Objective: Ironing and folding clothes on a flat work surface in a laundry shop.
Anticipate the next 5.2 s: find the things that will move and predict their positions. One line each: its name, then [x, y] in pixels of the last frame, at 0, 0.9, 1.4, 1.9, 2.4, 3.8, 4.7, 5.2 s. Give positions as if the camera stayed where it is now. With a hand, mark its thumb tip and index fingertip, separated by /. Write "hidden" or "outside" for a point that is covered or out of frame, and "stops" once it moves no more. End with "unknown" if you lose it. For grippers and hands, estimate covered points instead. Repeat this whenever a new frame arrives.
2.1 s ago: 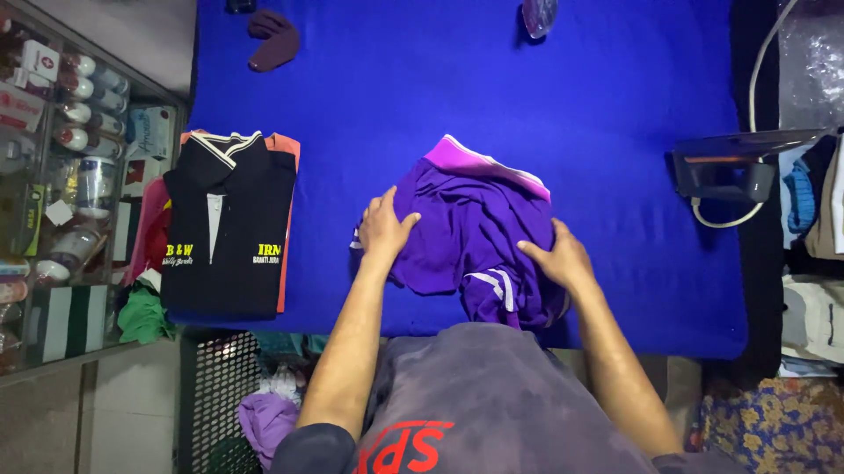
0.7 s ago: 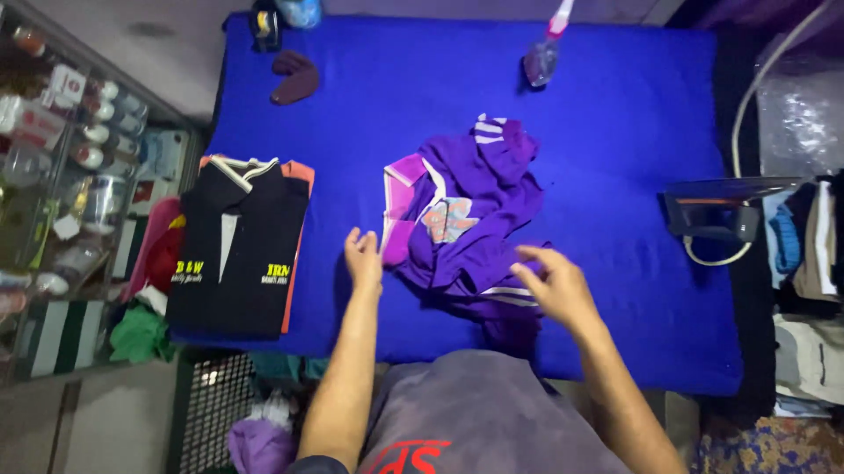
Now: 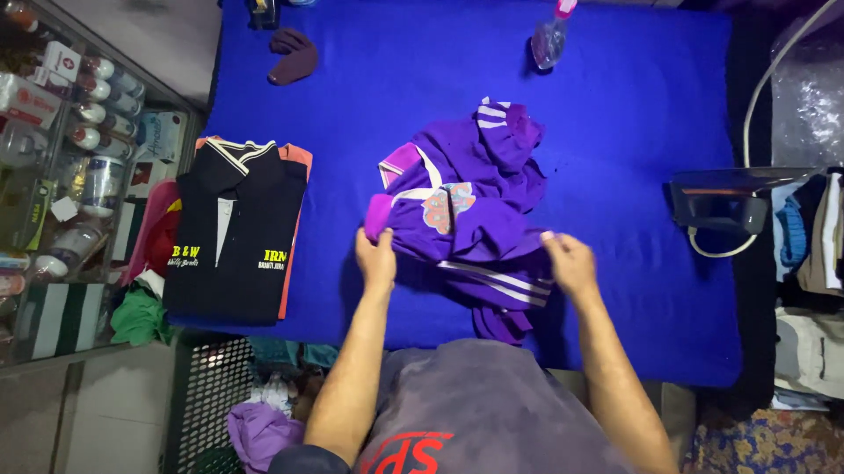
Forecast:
purple long-sleeved shirt with pink collar: [468, 217] [482, 215] [490, 212] [491, 212] [488, 216] stops
left hand: [387, 228]/[379, 226] [400, 234]/[402, 226] [428, 253]/[383, 237] [440, 257]/[409, 220] [430, 259]/[435, 240] [406, 170]/[403, 157] [403, 137]/[383, 124] [391, 121]/[388, 122]
right hand: [547, 236]/[550, 251] [581, 239]/[588, 234] [530, 264]/[546, 248] [558, 252]/[558, 249] [549, 280]/[548, 266] [607, 229]/[618, 225] [640, 172]/[647, 172] [625, 161]/[641, 167]

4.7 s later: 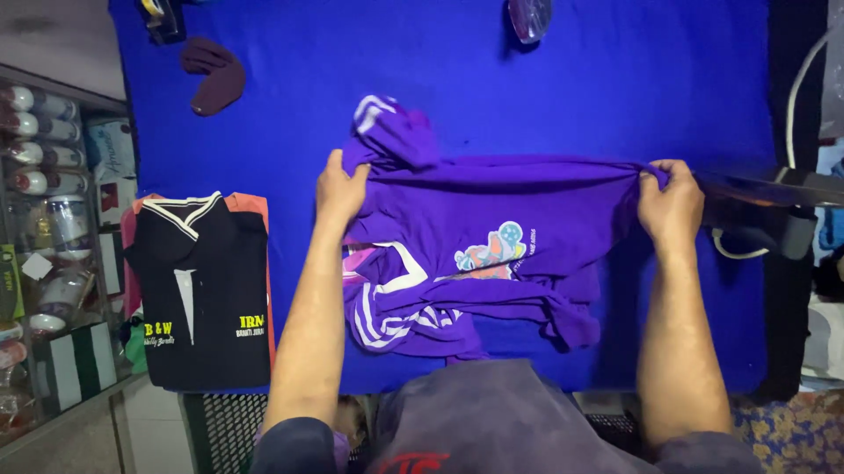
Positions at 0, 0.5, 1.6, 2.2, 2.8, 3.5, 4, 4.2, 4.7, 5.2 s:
purple long-sleeved shirt with pink collar: [481, 237] [478, 236] [455, 174] [467, 175] [442, 165] [396, 134] [409, 134] [411, 133] [411, 133] [402, 129]
left hand: [366, 162]/[341, 148] [347, 152]/[346, 146] [438, 282]/[419, 245] [373, 265]/[331, 252] [365, 240]/[358, 227] [350, 224]/[306, 208] [328, 223]/[321, 217] [365, 240]/[347, 233] [413, 208]/[417, 208] [374, 196]/[381, 203]
right hand: [648, 169]/[657, 167] [630, 149]/[650, 152] [523, 266]/[544, 234] [553, 270]/[586, 229] [546, 131]/[545, 111] [463, 325]/[478, 302] [597, 259]/[608, 239] [588, 279]/[603, 267] [606, 246]/[615, 241] [647, 195]/[650, 202]

